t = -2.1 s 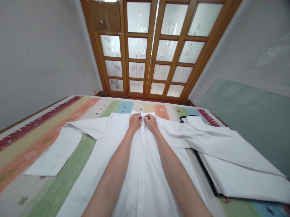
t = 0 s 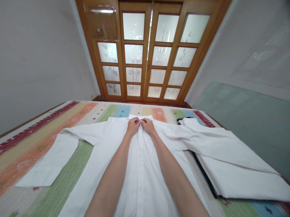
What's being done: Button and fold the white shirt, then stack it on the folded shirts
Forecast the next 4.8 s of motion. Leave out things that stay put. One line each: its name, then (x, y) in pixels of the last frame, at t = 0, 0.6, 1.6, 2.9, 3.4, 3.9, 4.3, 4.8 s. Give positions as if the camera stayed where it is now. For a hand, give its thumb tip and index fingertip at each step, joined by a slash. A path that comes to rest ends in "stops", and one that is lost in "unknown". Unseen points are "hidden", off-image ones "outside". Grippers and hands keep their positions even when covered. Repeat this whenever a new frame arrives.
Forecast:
left hand: (140, 122)/(140, 123) (140, 122)/(140, 123) (139, 122)/(140, 123) (139, 123)/(137, 115) (135, 122)/(138, 122) (134, 124)/(140, 118) (132, 121)/(134, 119) (133, 125)/(134, 122)
right hand: (142, 122)/(139, 121) (142, 122)/(139, 122) (143, 122)/(141, 122) (143, 121)/(142, 119) (146, 121)/(144, 121) (150, 123)/(146, 118) (152, 121)/(150, 120) (144, 131)/(149, 125)

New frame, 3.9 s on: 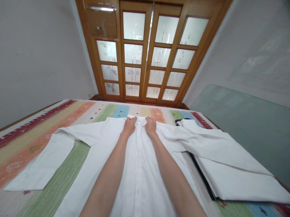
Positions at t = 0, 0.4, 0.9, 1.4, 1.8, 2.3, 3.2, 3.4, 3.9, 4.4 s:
white long-sleeved button-up shirt: (138, 159) (138, 160) (138, 161) (137, 167) (137, 170) (137, 172) (137, 176) (138, 174) stops
left hand: (132, 124)/(138, 118) (130, 121)/(132, 119) (132, 126)/(132, 123) (130, 136)/(127, 128) (116, 141)/(111, 133) (117, 142)/(111, 135) (119, 143)/(112, 135) (115, 143)/(110, 134) (108, 142)/(103, 134) (100, 141)/(100, 137)
right hand: (149, 124)/(145, 118) (150, 122)/(149, 121) (142, 132)/(148, 125) (143, 147)/(147, 136) (151, 152)/(160, 139) (149, 154)/(158, 140) (141, 166)/(141, 152) (152, 158)/(153, 146) (168, 148)/(171, 141) (178, 144)/(174, 142)

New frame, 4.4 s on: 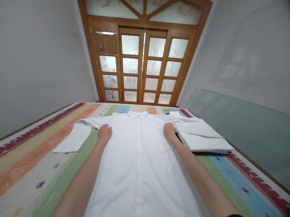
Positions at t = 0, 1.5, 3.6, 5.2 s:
left hand: (110, 127)/(109, 126) (137, 130)/(137, 129) (136, 131)/(137, 128) (110, 127)/(107, 125)
right hand: (167, 128)/(165, 127) outside unknown

